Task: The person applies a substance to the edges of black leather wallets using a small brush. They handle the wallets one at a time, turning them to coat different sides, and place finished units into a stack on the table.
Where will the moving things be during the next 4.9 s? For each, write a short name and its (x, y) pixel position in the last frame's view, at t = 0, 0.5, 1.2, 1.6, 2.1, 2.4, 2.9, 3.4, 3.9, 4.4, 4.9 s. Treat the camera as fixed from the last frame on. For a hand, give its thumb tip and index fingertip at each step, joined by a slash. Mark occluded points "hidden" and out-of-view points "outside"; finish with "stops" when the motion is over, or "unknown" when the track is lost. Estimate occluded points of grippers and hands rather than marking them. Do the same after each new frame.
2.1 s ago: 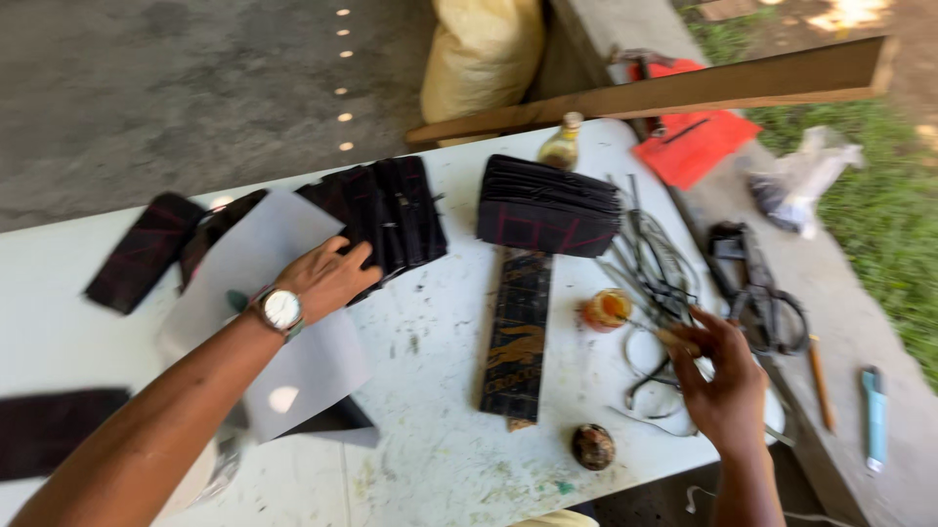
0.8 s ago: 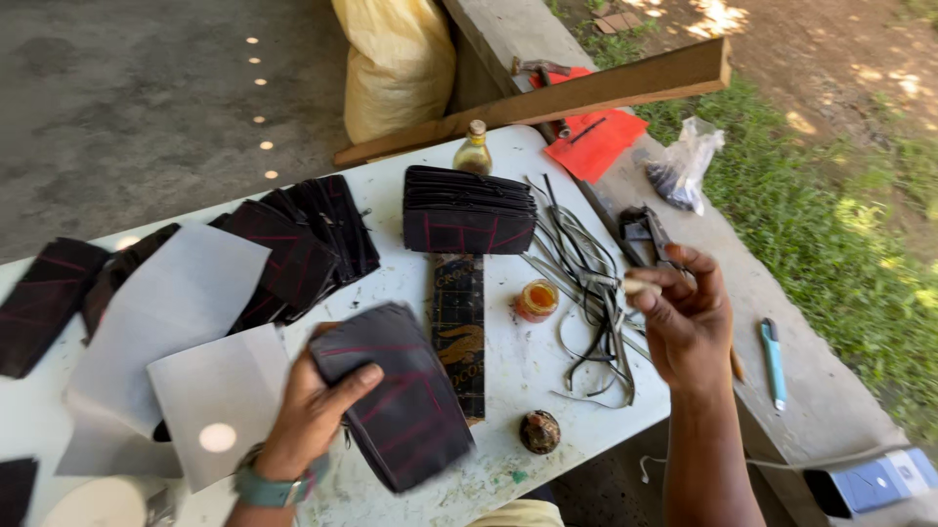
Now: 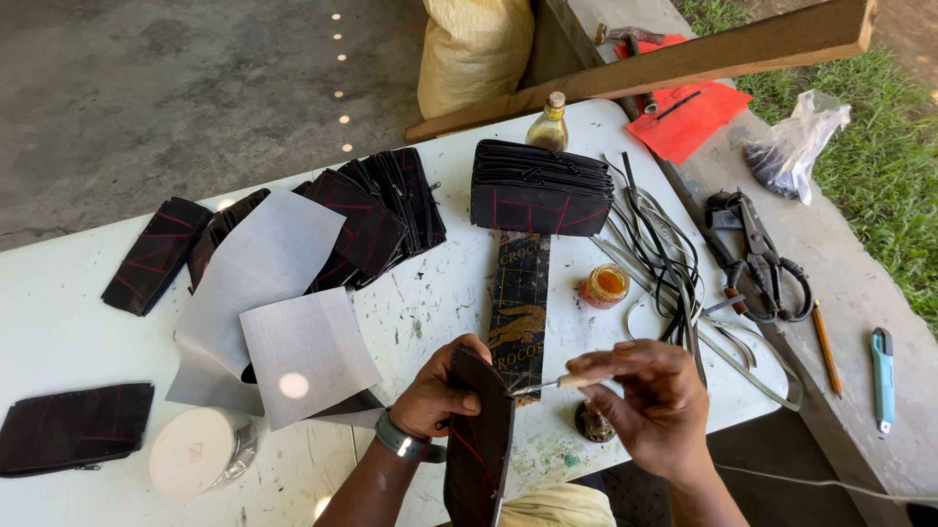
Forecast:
black wallet with red lines: (478, 436) (478, 409) (475, 424) (469, 418) (468, 411) (472, 439) (456, 433) (435, 416) (458, 334) (471, 333) (472, 315)
small wooden-handled brush: (564, 382) (584, 418) (584, 414) (593, 417) (576, 405) (573, 402) (643, 299) (641, 276) (687, 328) (607, 353) (601, 387)
left hand: (478, 406)/(484, 363) (473, 408)/(478, 390) (474, 414)/(480, 389) (471, 410)/(474, 388) (471, 404)/(473, 383) (468, 412)/(475, 385) (450, 413)/(452, 374) (435, 456)/(438, 419) (465, 363)/(465, 329) (480, 359)/(485, 327) (484, 352)/(482, 313)
right hand: (597, 391)/(630, 352) (622, 405)/(626, 346) (616, 414)/(637, 367) (622, 419)/(627, 370) (618, 417)/(627, 372) (606, 407)/(631, 371) (644, 311)/(678, 283) (634, 272)/(652, 243) (699, 337)/(737, 304) (625, 371)/(672, 351) (634, 391)/(667, 359)

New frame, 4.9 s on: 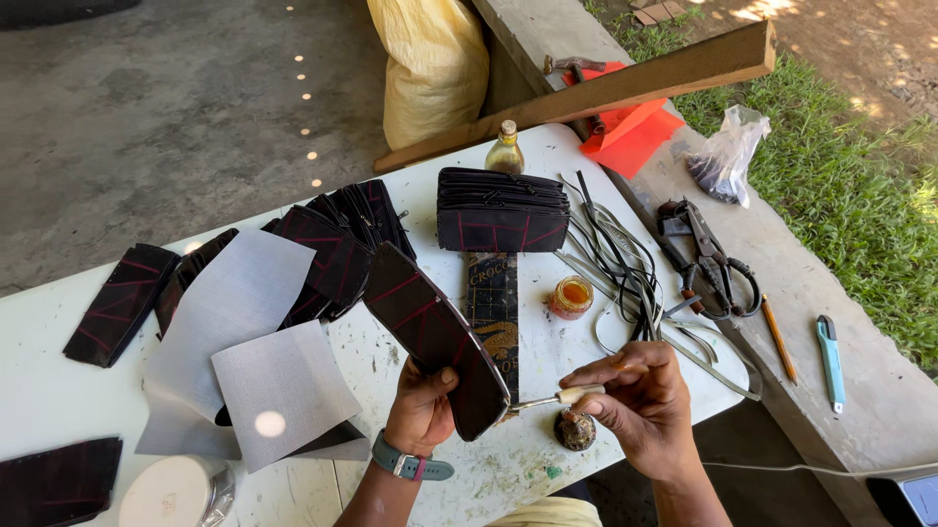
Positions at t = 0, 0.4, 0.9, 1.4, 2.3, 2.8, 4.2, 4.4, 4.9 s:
black wallet with red lines: (435, 340) (417, 328) (421, 333) (414, 335) (419, 344) (413, 354) (232, 440) (275, 424) (501, 324)
small wooden-handled brush: (560, 397) (565, 404) (556, 392) (574, 402) (566, 387) (531, 411) (613, 352) (620, 352) (638, 372)
left hand: (450, 374)/(446, 336) (439, 367)/(430, 324) (443, 370)/(434, 333) (435, 374)/(423, 332) (434, 379)/(428, 342) (428, 390)/(423, 346) (310, 457)/(308, 411) (319, 443)/(315, 398) (509, 351)/(510, 319)
right hand: (591, 398)/(617, 364) (600, 399)/(608, 362) (587, 406)/(611, 376) (595, 409)/(625, 376) (587, 400)/(625, 372) (551, 413)/(572, 381) (636, 366)/(662, 339) (639, 366)/(665, 341) (657, 386)/(708, 350)

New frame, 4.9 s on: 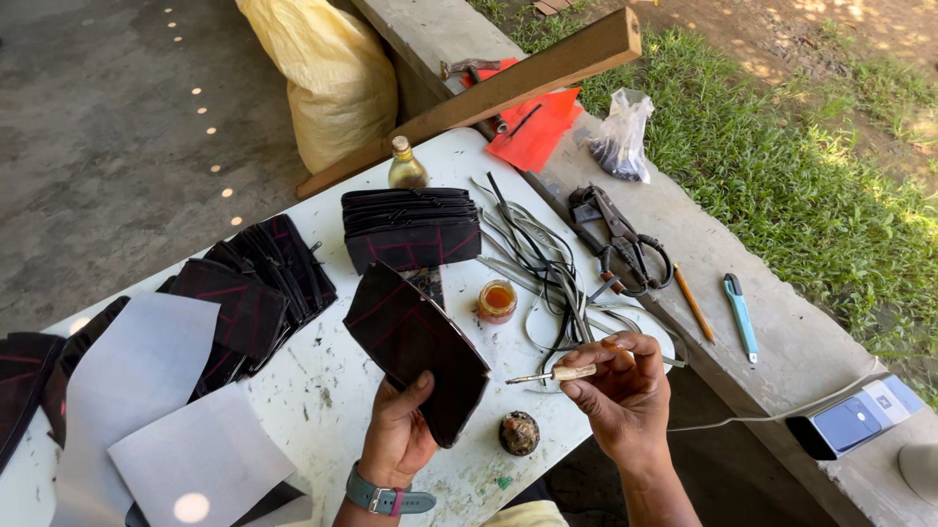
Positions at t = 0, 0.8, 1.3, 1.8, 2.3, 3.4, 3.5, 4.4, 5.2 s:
black wallet with red lines: (418, 348) (421, 353) (302, 395) (306, 438) (338, 438) (401, 407) (404, 409) (397, 416) (375, 428)
small wooden-handled brush: (554, 375) (539, 413) (507, 400) (442, 406) (441, 416) stops
left hand: (428, 376)/(428, 340) (438, 391)/(426, 345) (309, 425)/(308, 384) (309, 457)/(307, 420) (334, 441)/(336, 428) (382, 427)/(389, 383) (381, 428)/(391, 382) (387, 427)/(383, 389) (366, 434)/(360, 406)
right hand: (570, 388)/(611, 344) (579, 414)/(602, 370) (570, 386)/(582, 359) (506, 375)/(518, 317) (483, 336)/(492, 301) (436, 501)/(411, 409) (431, 500)/(409, 417) (424, 484)/(402, 412) outside

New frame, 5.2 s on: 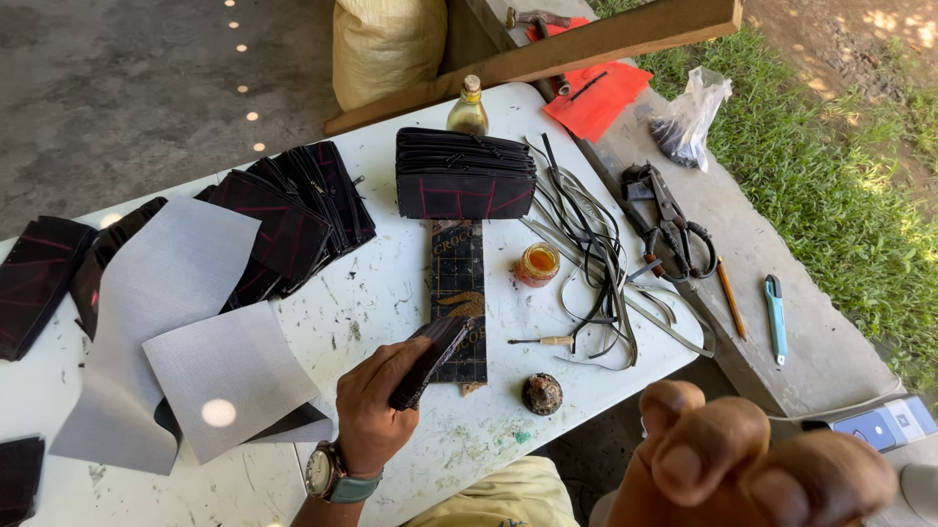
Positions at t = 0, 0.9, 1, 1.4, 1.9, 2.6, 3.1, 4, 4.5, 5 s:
black wallet with red lines: (428, 360) (414, 354) (417, 354) (440, 354) (437, 360) (434, 356) (437, 353) (426, 372) (395, 373) (390, 371)
left hand: (415, 366)/(420, 336) (408, 361)/(405, 335) (412, 360)/(408, 330) (416, 375)/(428, 330) (418, 375)/(427, 335) (420, 370)/(424, 337) (420, 373)/(426, 334) (407, 388)/(411, 355) (390, 381)/(385, 356) (391, 375)/(382, 355)
right hand: outside/(809, 486) outside/(673, 389) (551, 507)/(578, 350) (488, 415)/(492, 323) (475, 420)/(481, 329) (436, 461)/(431, 390) (430, 468)/(427, 403) (434, 466)/(421, 434) (485, 429)/(483, 398) (488, 422)/(486, 388)

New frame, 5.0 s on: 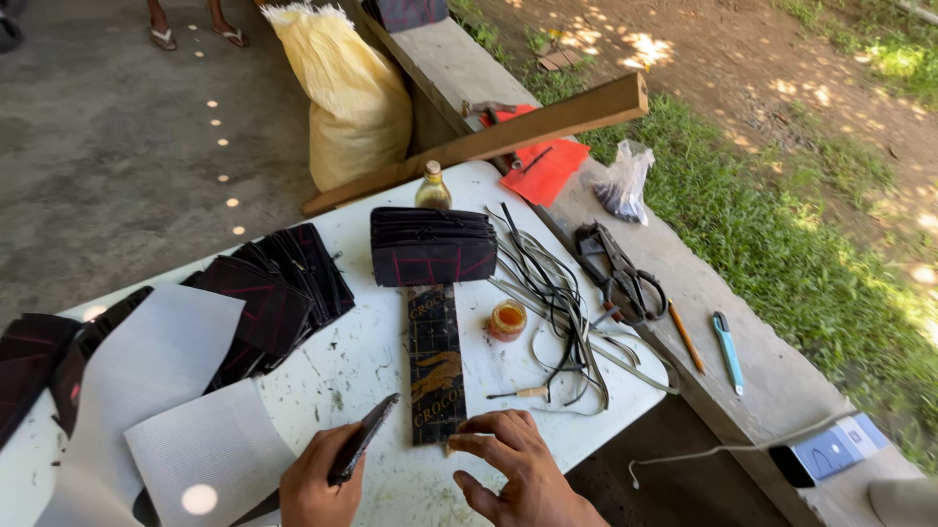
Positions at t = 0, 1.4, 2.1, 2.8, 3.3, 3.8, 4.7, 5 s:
black wallet with red lines: (362, 438) (337, 454) (370, 453) (380, 453) (397, 442) (392, 450) (391, 462) (396, 458)
left hand: (364, 441)/(353, 421) (330, 449)/(326, 420) (364, 458)/(363, 419) (371, 460)/(377, 413) (391, 432)/(401, 395) (391, 430)/(401, 390) (388, 437)/(406, 410) (393, 438)/(409, 404)
right hand: (461, 479)/(456, 445) (530, 346)/(534, 301) (514, 343)/(520, 319) (527, 359)/(527, 323) (526, 415)/(500, 352) (511, 433)/(473, 365) (459, 479)/(431, 401) (455, 457)/(429, 373)

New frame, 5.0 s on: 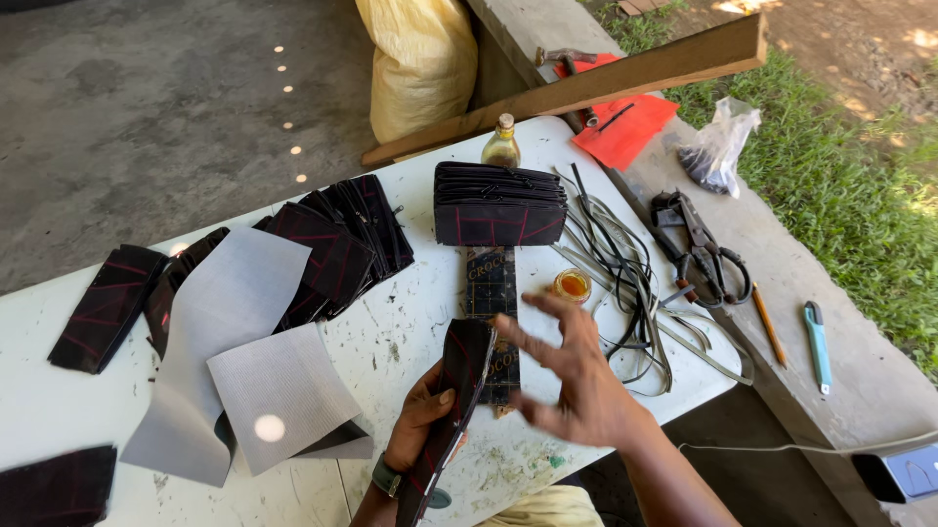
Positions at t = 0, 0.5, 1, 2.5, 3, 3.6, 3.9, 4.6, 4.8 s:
black wallet with red lines: (454, 411) (458, 398) (460, 397) (440, 396) (422, 389) (432, 357) (453, 347) (452, 381) (451, 368)
left hand: (453, 392)/(468, 362) (454, 384)/(469, 354) (453, 396)/(470, 366) (433, 382)/(443, 357) (413, 401)/(422, 369) (433, 359)/(441, 326) (454, 351)/(459, 317) (452, 379)/(462, 336) (450, 373)/(458, 336)
right hand: (518, 418)/(497, 332) (499, 456)/(472, 399) (518, 422)/(496, 368) (576, 314)/(577, 286) (589, 310)/(586, 292) (573, 355)/(555, 308) (529, 493)/(484, 403) (512, 437)/(485, 384) (508, 491)/(469, 452)

